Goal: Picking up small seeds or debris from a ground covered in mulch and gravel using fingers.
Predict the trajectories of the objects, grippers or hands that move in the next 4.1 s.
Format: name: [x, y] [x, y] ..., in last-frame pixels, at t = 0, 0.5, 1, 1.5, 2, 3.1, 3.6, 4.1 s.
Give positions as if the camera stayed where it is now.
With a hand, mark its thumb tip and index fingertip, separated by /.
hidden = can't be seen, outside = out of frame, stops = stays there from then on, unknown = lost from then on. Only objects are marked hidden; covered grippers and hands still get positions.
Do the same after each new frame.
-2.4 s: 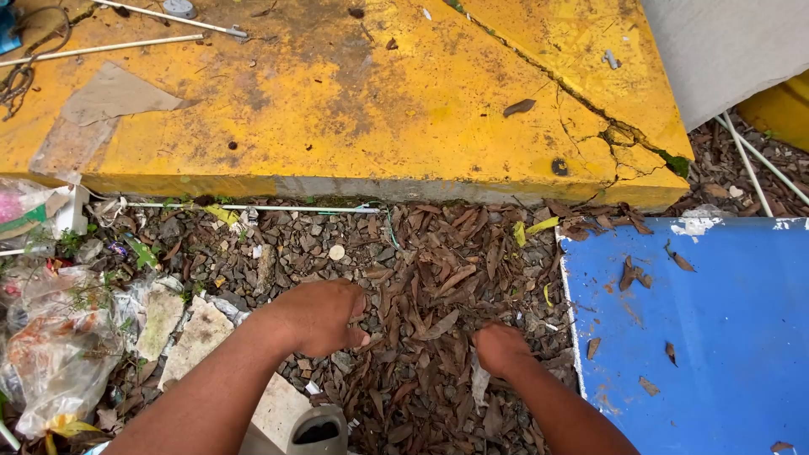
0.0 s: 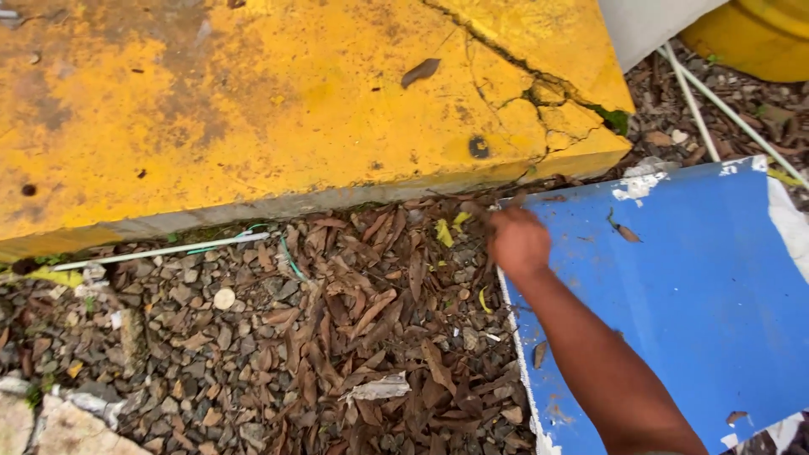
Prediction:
brown leaf with a stem: [627, 233] [592, 241] hidden hidden hidden hidden hidden hidden
right hand: [493, 235]/[493, 228] [592, 239]/[610, 234] [445, 378]/[461, 329] [326, 427]/[342, 366] [282, 443]/[275, 394] outside/[379, 450] outside/[398, 444] outside/[398, 450]

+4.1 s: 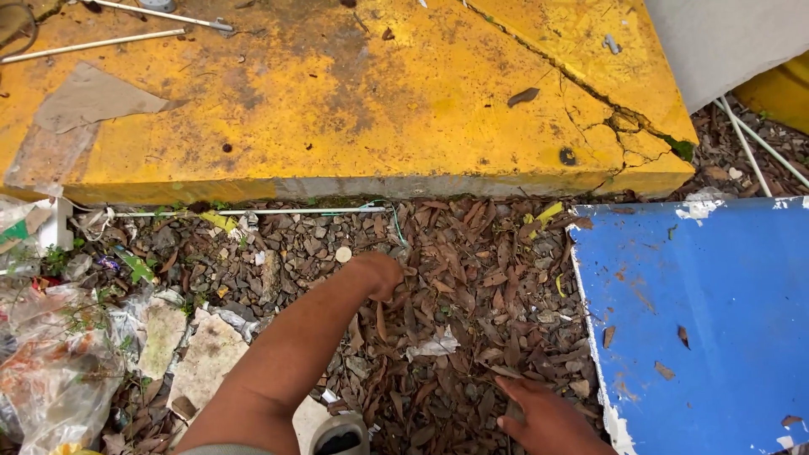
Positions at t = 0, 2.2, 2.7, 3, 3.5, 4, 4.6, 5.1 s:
left hand: [381, 298]/[385, 291] [394, 297]/[389, 301] [416, 337]/[465, 319] [450, 387]/[451, 369] [435, 362]/[439, 359] [439, 360]/[441, 356] [434, 358]/[441, 351] [435, 368]/[441, 356]

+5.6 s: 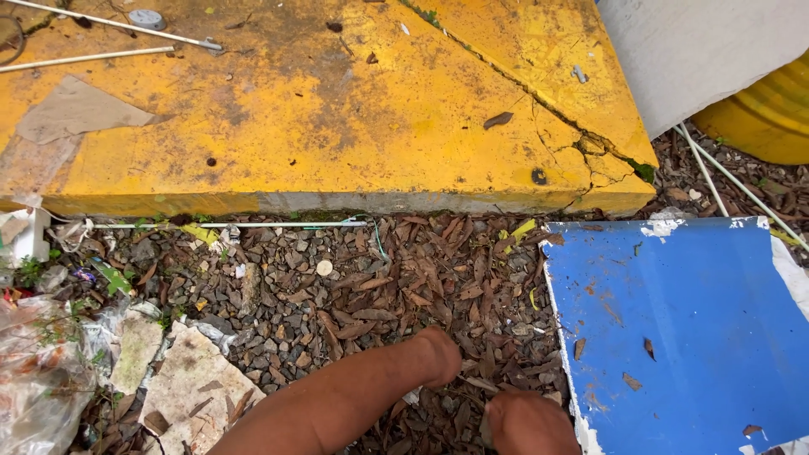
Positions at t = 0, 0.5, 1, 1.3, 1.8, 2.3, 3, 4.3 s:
small dark brown leaf: [648, 348] [648, 348] [648, 348] [648, 348] [637, 346] [627, 345] hidden hidden
left hand: [429, 379]/[429, 372] [441, 395]/[454, 368] [411, 445]/[418, 447] [391, 452]/[430, 412] outside/[410, 381] [410, 449]/[416, 380] outside/[447, 390] outside/[446, 389]
right hand: [487, 410]/[497, 428] outside/[364, 405] [513, 346]/[521, 349] [543, 374]/[539, 365] [611, 350]/[627, 342] [610, 358]/[625, 346] [563, 375]/[570, 388] [499, 391]/[477, 351]

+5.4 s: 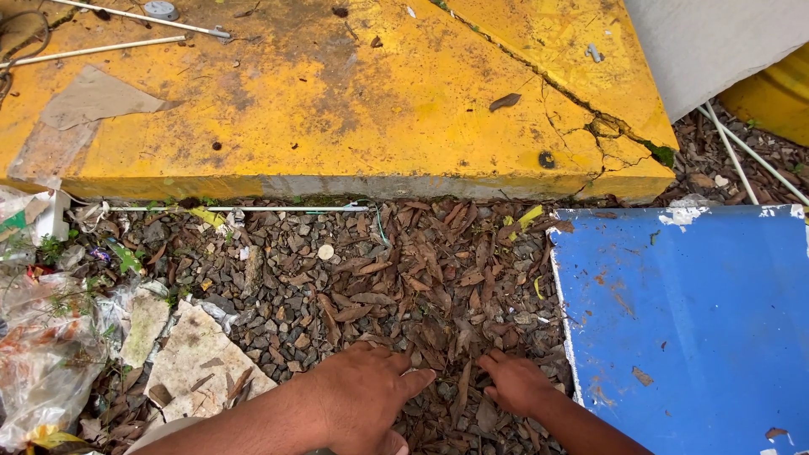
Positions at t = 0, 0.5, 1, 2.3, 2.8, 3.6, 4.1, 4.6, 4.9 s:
long dark curled leaf: hidden hidden hidden [595, 312] [646, 321] stops
left hand: outside/[434, 373] outside/[432, 374] [408, 450]/[435, 372] [408, 448]/[433, 371] [417, 439]/[437, 365] outside/[428, 411] [374, 334]/[364, 320] [394, 370]/[393, 349] [384, 385]/[379, 358]
right hand: [488, 394]/[481, 365] [492, 378]/[495, 383] [490, 352]/[482, 349] [612, 317]/[611, 315] [565, 313]/[561, 310] [373, 380]/[362, 364] [437, 326]/[441, 317] [432, 374]/[444, 351] [433, 394]/[451, 380]

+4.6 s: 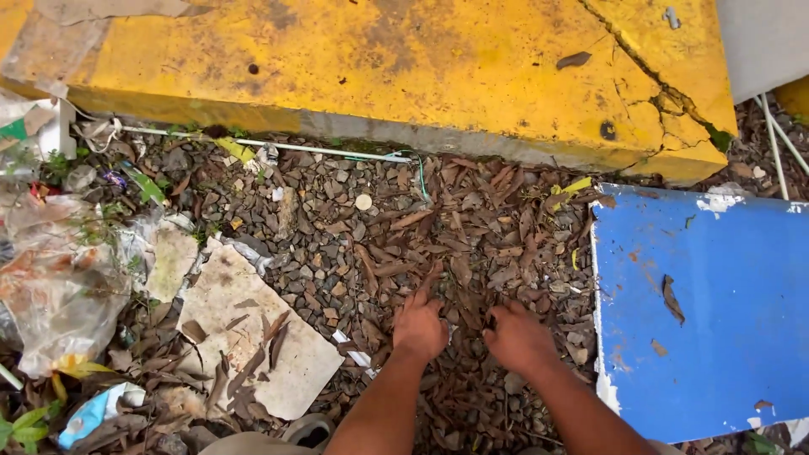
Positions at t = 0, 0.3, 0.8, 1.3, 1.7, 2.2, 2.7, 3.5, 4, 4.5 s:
crumpled clear plastic wrapper: [449, 331] [449, 331] [449, 331] [449, 331] [476, 354] [472, 346] [473, 328] stops
left hand: [445, 326]/[441, 305] [438, 339]/[428, 312] [414, 351]/[417, 339] [435, 342]/[431, 339] [458, 342]/[467, 346] [465, 333]/[471, 338] [458, 327]/[456, 325] [440, 278]/[444, 285] [512, 181]/[472, 88] outside/[487, 188]
right hand: [483, 333]/[491, 311] [480, 351]/[494, 338] [492, 354]/[504, 325] [469, 331]/[479, 327] [475, 334]/[474, 342] [491, 346]/[485, 350] [500, 342]/[492, 336] [503, 338]/[495, 331] [509, 341]/[496, 336] [484, 330]/[493, 338]

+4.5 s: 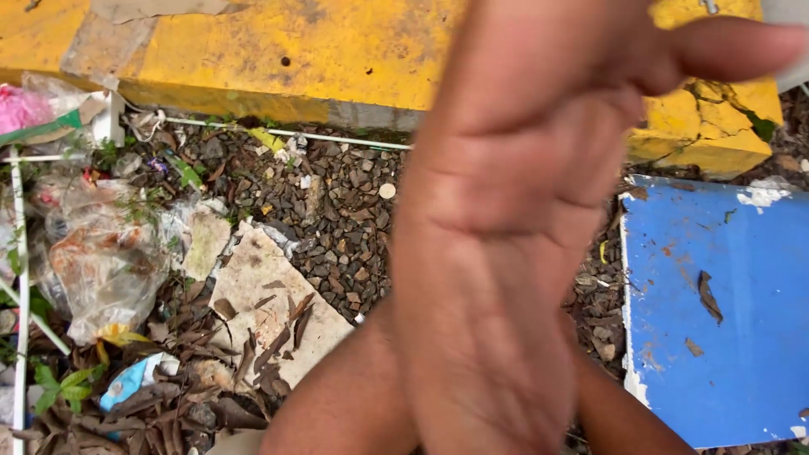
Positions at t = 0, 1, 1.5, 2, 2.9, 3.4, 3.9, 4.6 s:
crumpled clear plastic wrapper: [494, 308] [494, 313] [483, 289] [475, 284] [476, 278] [472, 285] [483, 294] [509, 295]
left hand: [600, 421]/[514, 109] [493, 328]/[494, 312] [476, 292]/[476, 287] [470, 292]/[468, 287] [471, 291]/[471, 285] [469, 291]/[467, 286] [476, 299]/[474, 300] [509, 300]/[509, 289]
right hand: [506, 317]/[515, 325] [507, 313]/[503, 309] outside unknown

